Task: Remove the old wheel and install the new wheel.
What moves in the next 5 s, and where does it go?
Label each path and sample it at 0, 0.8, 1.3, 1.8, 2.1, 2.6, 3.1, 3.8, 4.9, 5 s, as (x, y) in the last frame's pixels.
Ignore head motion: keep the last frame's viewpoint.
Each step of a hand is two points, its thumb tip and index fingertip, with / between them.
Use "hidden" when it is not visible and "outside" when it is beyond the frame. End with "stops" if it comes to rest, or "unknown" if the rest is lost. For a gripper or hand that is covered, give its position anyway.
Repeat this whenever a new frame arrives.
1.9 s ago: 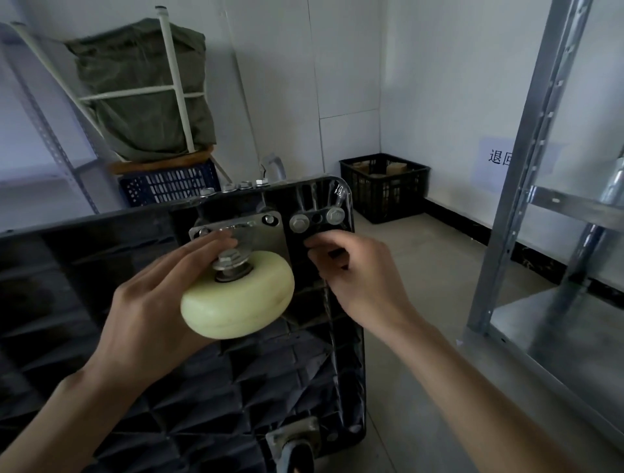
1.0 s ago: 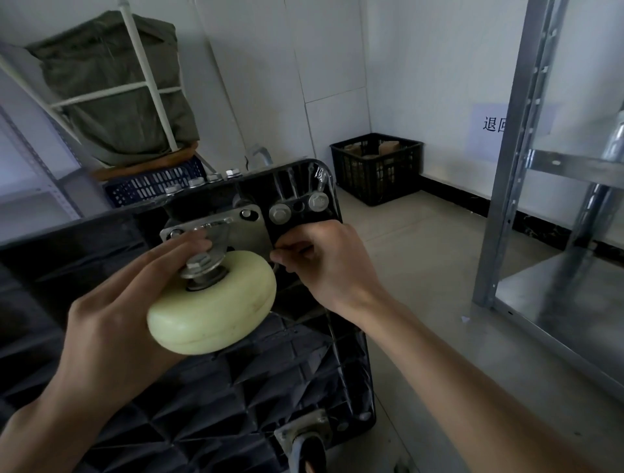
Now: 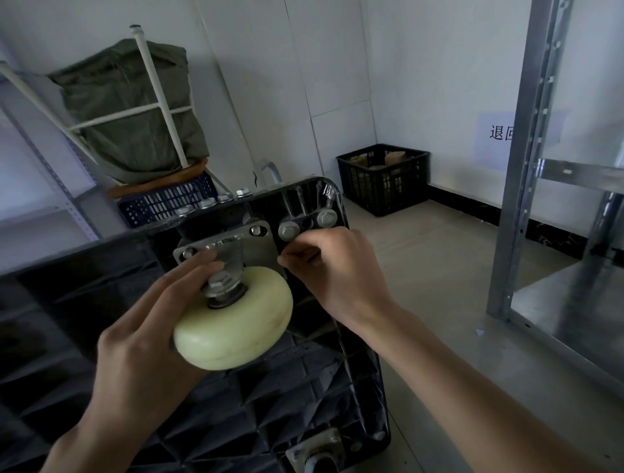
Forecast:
small silver hex nut: (243, 193) (243, 193) (243, 193) (240, 189) (240, 262) (217, 275) (220, 278) (272, 221) (257, 229) (258, 230)
left hand: (240, 330)/(216, 266) (242, 323)/(217, 263) (247, 326)/(219, 261) (242, 330)/(218, 260) (242, 333)/(216, 260) (243, 332)/(216, 260) (251, 374)/(213, 260) (253, 365)/(208, 271) stops
right hand: (282, 256)/(283, 258) (282, 252)/(285, 246) (231, 186)/(229, 164) (236, 189)/(235, 187) (239, 264)/(230, 259) (200, 292)/(201, 267) (206, 290)/(205, 264) (262, 234)/(261, 214) (253, 236)/(257, 222) (251, 236)/(259, 224)

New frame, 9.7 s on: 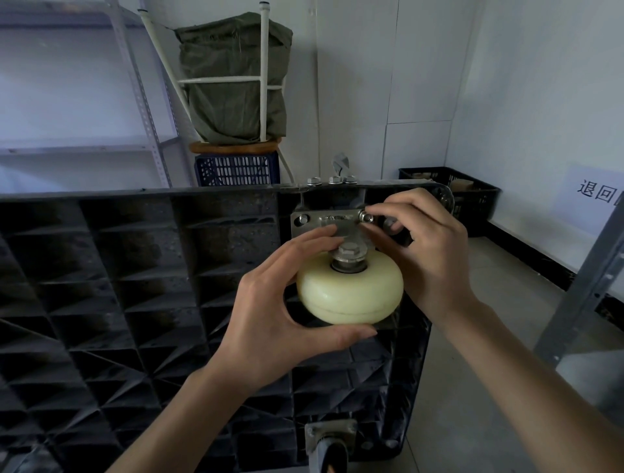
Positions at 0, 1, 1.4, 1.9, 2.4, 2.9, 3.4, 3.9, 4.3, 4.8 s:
right hand: (368, 220)/(375, 210) (371, 224)/(383, 217) (368, 232)/(373, 210) (372, 237)/(374, 211) (374, 219)/(371, 205) (367, 217)/(379, 223) (369, 222)/(372, 204) (373, 217)/(373, 208) (373, 216)/(371, 204) (377, 213)/(373, 211)

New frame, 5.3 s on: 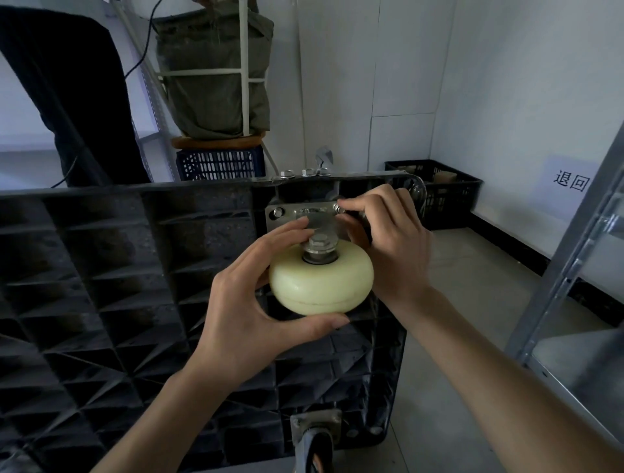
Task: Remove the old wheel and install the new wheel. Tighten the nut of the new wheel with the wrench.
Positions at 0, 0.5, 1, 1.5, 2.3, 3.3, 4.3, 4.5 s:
left hand: (345, 320)/(310, 231) (335, 328)/(287, 236) outside/(311, 442) outside outside outside (239, 303)/(231, 256) (242, 243)/(229, 194)
right hand: (346, 206)/(351, 206) (361, 275)/(363, 233) outside/(383, 464) outside outside outside (459, 346)/(451, 345) (446, 270)/(443, 272)

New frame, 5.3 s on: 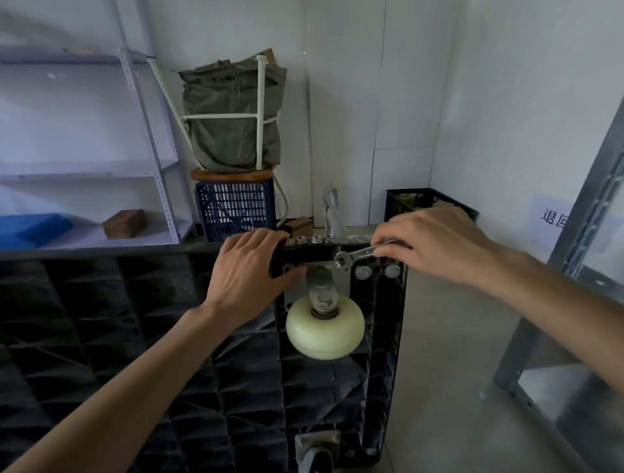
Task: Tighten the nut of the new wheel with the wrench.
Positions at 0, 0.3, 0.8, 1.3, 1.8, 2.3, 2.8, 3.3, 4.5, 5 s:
silver open-end wrench: (374, 250) (371, 246) (378, 261) (374, 333) (386, 260) (372, 244) (364, 241) (371, 250) (347, 218) (355, 234)
left hand: (303, 267)/(284, 234) (300, 265)/(284, 239) (299, 265)/(283, 239) (301, 264)/(283, 239) (300, 263)/(283, 239) (300, 262)/(282, 239) (300, 261)/(283, 239) (299, 262)/(283, 238) (301, 240)/(294, 218) (303, 248)/(293, 225)
right hand: (373, 250)/(372, 246) (362, 247)/(370, 235) (377, 261)/(394, 253) (374, 333)/(390, 347) (383, 265)/(403, 259) (370, 248)/(388, 232) (356, 247)/(373, 227) (368, 254)/(385, 243) (335, 224)/(343, 226) (359, 232)/(371, 243)

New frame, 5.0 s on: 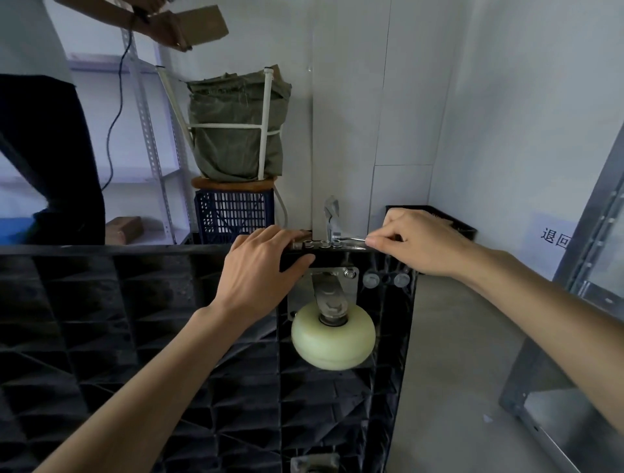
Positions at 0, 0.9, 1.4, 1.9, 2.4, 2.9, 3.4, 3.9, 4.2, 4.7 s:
silver open-end wrench: (363, 241) hidden hidden (382, 247) stops
small silver hex nut: (335, 244) (335, 241) (336, 243) (378, 300) (358, 320) (349, 318) stops
left hand: (311, 253)/(300, 229) (310, 258)/(299, 232) (309, 265)/(298, 239) (339, 283)/(334, 252) (386, 338)/(376, 308) (387, 338)/(384, 307) (387, 337)/(381, 315) (386, 338)/(389, 318) (384, 337)/(382, 312) (385, 336)/(382, 309)
right hand: (368, 239)/(379, 250) (339, 239)/(328, 224) (337, 244)/(335, 238) (377, 306)/(374, 291) (358, 323)/(362, 314) (349, 318)/(354, 311) (344, 319)/(353, 318) (346, 324)/(352, 315) (343, 322)/(352, 314) (345, 330)/(355, 312)

